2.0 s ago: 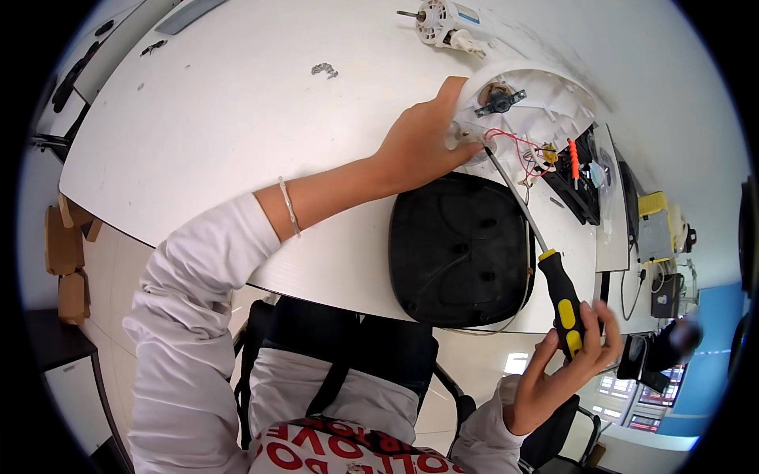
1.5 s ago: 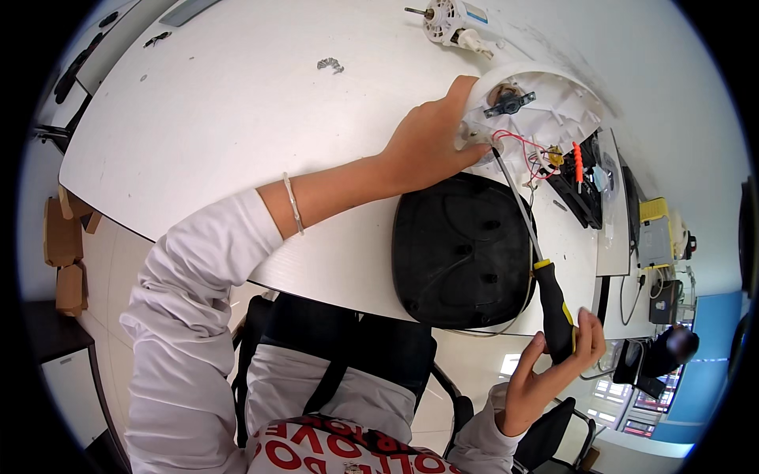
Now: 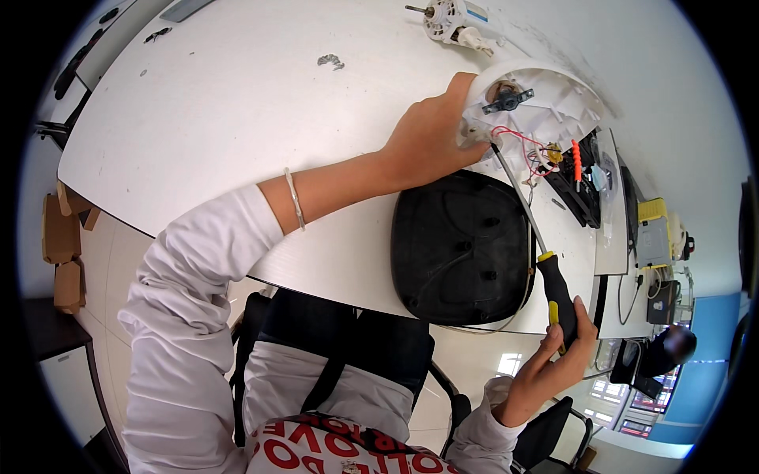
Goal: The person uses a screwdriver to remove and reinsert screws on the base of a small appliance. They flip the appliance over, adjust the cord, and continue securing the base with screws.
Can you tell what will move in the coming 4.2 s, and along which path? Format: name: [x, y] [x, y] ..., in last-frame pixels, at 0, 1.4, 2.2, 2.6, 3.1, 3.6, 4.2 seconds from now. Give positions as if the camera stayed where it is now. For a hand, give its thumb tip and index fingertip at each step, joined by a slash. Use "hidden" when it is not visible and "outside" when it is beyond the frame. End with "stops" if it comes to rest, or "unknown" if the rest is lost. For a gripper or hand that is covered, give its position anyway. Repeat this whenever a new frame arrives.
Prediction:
black and yellow screwdriver: [546, 256] [541, 256] [528, 259] [519, 261] [518, 264] [510, 262] [510, 263]
left hand: [486, 148]/[475, 89] [482, 148]/[474, 88] [482, 149]/[473, 87] [484, 150]/[473, 90] [485, 151]/[475, 94] [484, 150]/[471, 93] [485, 122]/[467, 99]
right hand: [555, 322]/[579, 301] [545, 318]/[573, 299] [519, 324]/[550, 306] [531, 314]/[529, 294] [510, 315]/[536, 289] [539, 302]/[511, 287] [525, 307]/[500, 285]

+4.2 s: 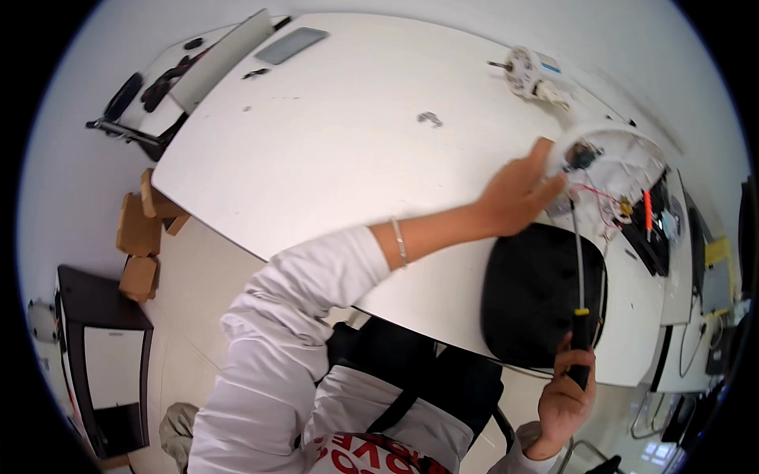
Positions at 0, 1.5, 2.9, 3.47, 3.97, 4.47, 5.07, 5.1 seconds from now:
black and yellow screwdriver: [581, 310] [570, 340] [546, 344] [546, 344] [577, 336] [575, 321] stops
small metal screw: hidden hidden [498, 256] [501, 251] [559, 223] [562, 213] stops
left hand: [562, 179]/[547, 156] [294, 78]/[292, 75] [486, 254]/[498, 243] [489, 251]/[504, 232] [503, 216]/[499, 149] [552, 217]/[537, 134] [553, 211]/[541, 147] [552, 211]/[541, 148]
right hand: [590, 353]/[570, 330] [572, 381]/[571, 351] [546, 379]/[565, 356] [545, 383]/[567, 358] [569, 374]/[590, 359] [567, 361]/[587, 348] stops

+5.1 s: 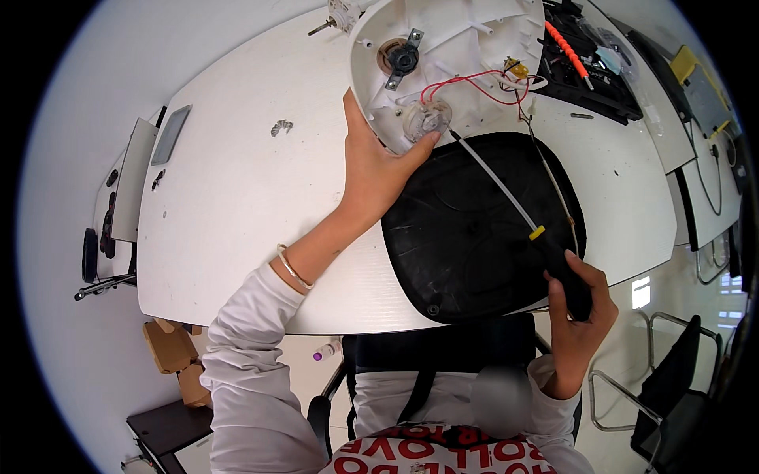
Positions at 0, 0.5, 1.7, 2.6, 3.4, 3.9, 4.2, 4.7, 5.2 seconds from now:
left hand: [436, 133]/[378, 80] [436, 134]/[377, 82] [434, 179]/[444, 129] [433, 181]/[443, 131] [433, 181]/[441, 129] [429, 180]/[443, 124] [434, 181]/[442, 123] [436, 180]/[440, 133] [433, 182]/[437, 129]

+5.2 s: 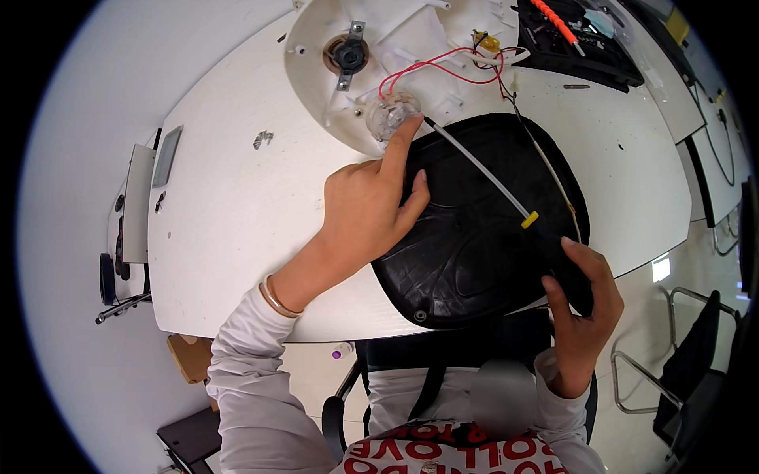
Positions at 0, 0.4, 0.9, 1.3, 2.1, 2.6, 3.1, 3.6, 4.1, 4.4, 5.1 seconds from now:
black and yellow screwdriver: [529, 219] [530, 216] [539, 207] [546, 200] [544, 213] [549, 209] [547, 209] [544, 213] [544, 211] stops
white plastic appliance base with wiring: [403, 58] [404, 58] [395, 53] [416, 48] [429, 43] stops
left hand: [416, 178]/[412, 121] [411, 176]/[414, 117] [358, 151]/[281, 115] [406, 134]/[374, 93] stops
right hand: [539, 276]/[564, 243] [551, 279]/[580, 244] [567, 266]/[593, 241] [586, 275]/[603, 244] [570, 299]/[597, 265] [576, 291]/[603, 258] [574, 285]/[602, 254] [573, 294]/[598, 256] [582, 295]/[599, 260] [574, 293]/[609, 243] [591, 282]/[599, 245]

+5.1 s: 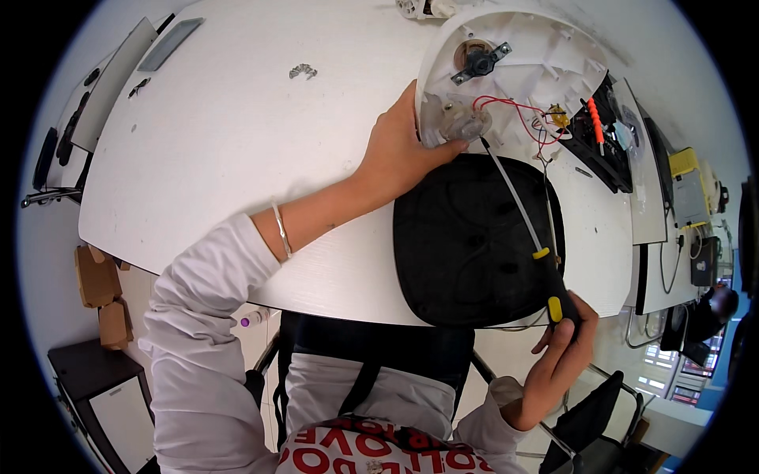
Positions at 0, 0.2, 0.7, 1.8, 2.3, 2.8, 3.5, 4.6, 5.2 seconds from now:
black and yellow screwdriver: [541, 252] [533, 257] [534, 257] [546, 248] [535, 250] [532, 251] [591, 260] [581, 264] [586, 275]
left hand: [463, 146]/[445, 93] [464, 147]/[446, 94] [463, 146]/[444, 91] [463, 148]/[444, 93] [462, 145]/[440, 95] [463, 147]/[431, 103] [305, 72]/[305, 62] [309, 81]/[309, 78] [301, 81]/[302, 79]
right hand: [559, 319]/[570, 294] [538, 326]/[573, 300] [539, 322]/[572, 292] [552, 315]/[591, 294] [546, 312]/[562, 287] [551, 313]/[569, 282] [567, 309]/[571, 286] [559, 310]/[570, 287] [567, 316]/[574, 295]

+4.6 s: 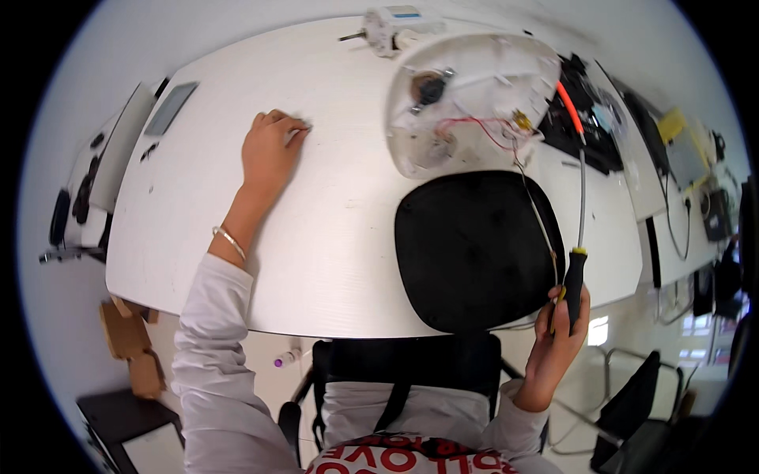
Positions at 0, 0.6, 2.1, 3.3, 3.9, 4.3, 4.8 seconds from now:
black and yellow screwdriver: [579, 250] [587, 259] [580, 222] stops
black plastic base cover: [479, 251] [479, 251] [479, 251] [479, 251] [479, 251] [473, 246] [457, 258]
white power cord: [548, 238] [548, 238] [548, 238] [609, 238] [551, 208] stops
left hand: [300, 132]/[300, 130] [293, 134]/[294, 132] [300, 131]/[301, 110] [509, 122]/[544, 62] [522, 138]/[548, 114] [456, 315]/[465, 283] [416, 346]/[427, 335]
right hand: [563, 298]/[572, 275] [575, 303]/[581, 282] [581, 263]/[601, 241] [604, 138]/[602, 137] [535, 101]/[537, 95] [540, 100]/[536, 98] [541, 94]/[536, 92]

